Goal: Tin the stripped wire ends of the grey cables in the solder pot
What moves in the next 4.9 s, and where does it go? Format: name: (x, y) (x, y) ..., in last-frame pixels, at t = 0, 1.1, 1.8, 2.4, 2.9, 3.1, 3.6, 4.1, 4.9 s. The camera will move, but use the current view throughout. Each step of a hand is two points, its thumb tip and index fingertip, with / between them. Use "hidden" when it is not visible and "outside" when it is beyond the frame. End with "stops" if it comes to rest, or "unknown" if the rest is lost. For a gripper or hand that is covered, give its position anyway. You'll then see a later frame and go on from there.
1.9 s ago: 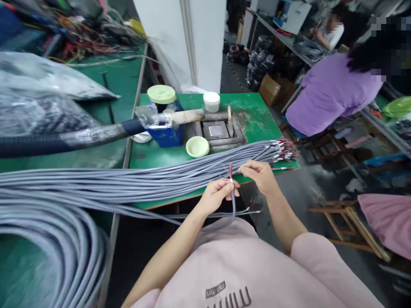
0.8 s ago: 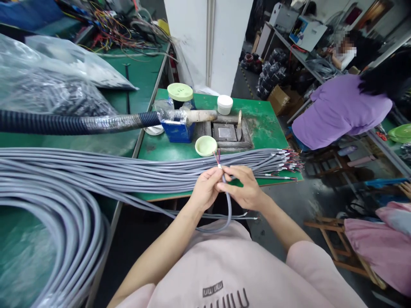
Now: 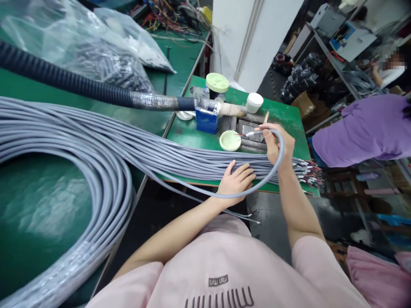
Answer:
grey cable with stripped wire ends: (260, 186) (243, 179) (254, 152) (250, 152) (260, 198) (254, 220) (257, 228) (258, 233) (258, 229)
left hand: (249, 183)/(257, 176) (249, 183)/(255, 177) (250, 183)/(255, 177) (250, 183)/(256, 177) (254, 182)/(263, 178) (251, 173)/(257, 169) (253, 179)/(260, 181) (256, 178)/(259, 183) (258, 182)/(254, 193)
right hand: (266, 131)/(259, 128) (233, 126)/(231, 128) (264, 114)/(261, 116) (260, 116)/(257, 119) (266, 171)/(264, 161) (257, 198)/(255, 191) (257, 208)/(258, 202) (259, 208)/(260, 198) (265, 203)/(259, 194)

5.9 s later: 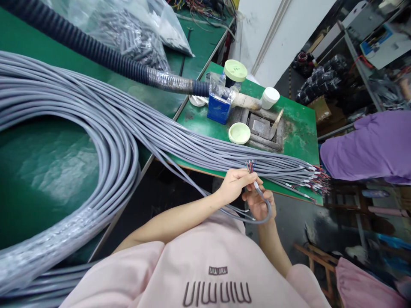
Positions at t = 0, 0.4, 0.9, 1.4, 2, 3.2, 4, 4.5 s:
grey cable with stripped wire ends: (257, 222) (258, 241) hidden hidden hidden hidden hidden hidden
grey cable with stripped wire ends: hidden hidden (234, 206) (256, 212) (249, 227) (247, 221) (248, 217) (251, 220)
left hand: (257, 175)/(259, 185) (263, 188)/(265, 185) (254, 177)/(255, 175) (263, 184)/(264, 177) (263, 186)/(261, 188) (253, 167)/(248, 169) (253, 167)/(250, 164) (254, 170)/(250, 169)
right hand: (264, 205)/(259, 198) (272, 221)/(273, 217) (251, 206)/(244, 203) (272, 191)/(262, 187) (259, 195)/(248, 199) (254, 188)/(245, 192) stops

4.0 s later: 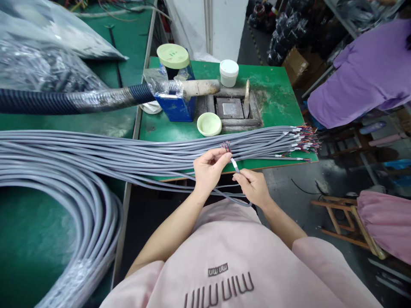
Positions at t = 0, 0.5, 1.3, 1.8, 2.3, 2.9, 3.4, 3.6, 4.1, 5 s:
grey cable with stripped wire ends: (243, 203) (246, 205) (246, 203) (248, 206) (252, 210) (260, 191) (248, 168) (249, 167) (259, 157) (258, 147)
left hand: (230, 154)/(227, 152) (232, 156)/(229, 156) (232, 154)/(229, 153) (230, 161)/(227, 159) (240, 172)/(234, 171) (225, 157)/(224, 156) stops
right hand: (236, 175)/(233, 183) (238, 174)/(235, 182) (236, 175)/(237, 185) (238, 171)/(232, 180) (246, 169)/(237, 167) (247, 135)/(249, 142) (215, 118)/(218, 122) (214, 119)/(216, 122) (226, 104)/(229, 108) (238, 104)/(240, 104)

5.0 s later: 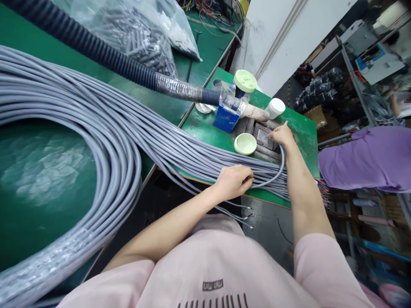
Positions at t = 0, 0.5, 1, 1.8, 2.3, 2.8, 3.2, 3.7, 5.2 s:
grey cable with stripped wire ends: (271, 181) (278, 200) (272, 230) (252, 221) (249, 244) (246, 253) (248, 242) (252, 236) (291, 191)
left hand: (251, 179)/(251, 180) (251, 179)/(250, 180) (264, 197)/(270, 187) (253, 172)/(250, 171) (265, 189)/(267, 189) (266, 209)/(266, 210) (263, 198)/(261, 198) (263, 196)/(257, 196) (266, 203)/(271, 198)
right hand: (270, 136)/(271, 137) (277, 143)/(278, 147) (278, 171)/(276, 176) (262, 192)/(255, 186) (261, 201)/(258, 212) (264, 179)/(261, 192) (278, 178)/(273, 187) (273, 184)/(263, 187) (303, 141)/(294, 138)

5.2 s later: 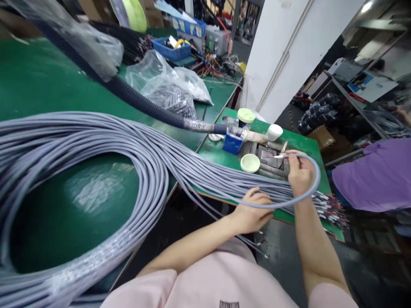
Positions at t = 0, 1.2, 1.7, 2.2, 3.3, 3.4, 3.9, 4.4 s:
grey cable with stripped wire ends: (292, 202) (269, 190) (258, 173) (256, 170) (274, 272) (274, 273) (273, 273) (265, 258)
left hand: (273, 218)/(278, 213) (263, 207)/(268, 204) (262, 207)/(268, 205) (262, 207)/(267, 205) (275, 214)/(277, 217) (275, 214)/(277, 218) (274, 210)/(273, 221) (277, 211)/(272, 222)
right hand: (294, 155)/(288, 154) (265, 149)/(263, 150) (285, 146)/(283, 150) (279, 147)/(278, 151) (283, 237)/(272, 231) (283, 239)/(272, 232) (281, 239)/(272, 231) (266, 227)/(269, 240)

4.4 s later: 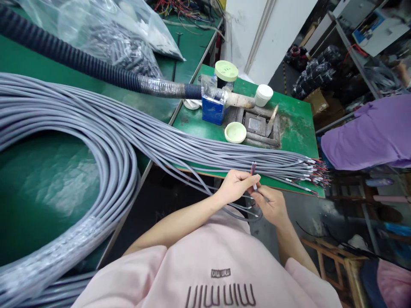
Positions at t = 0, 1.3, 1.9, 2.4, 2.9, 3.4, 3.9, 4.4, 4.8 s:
left hand: (262, 178)/(258, 188) (258, 173)/(252, 184) (255, 170)/(253, 177) (255, 169)/(247, 173) (254, 171)/(245, 175) (247, 167)/(247, 167) (246, 165)/(245, 167) (248, 168)/(245, 169) (246, 164)/(244, 166)

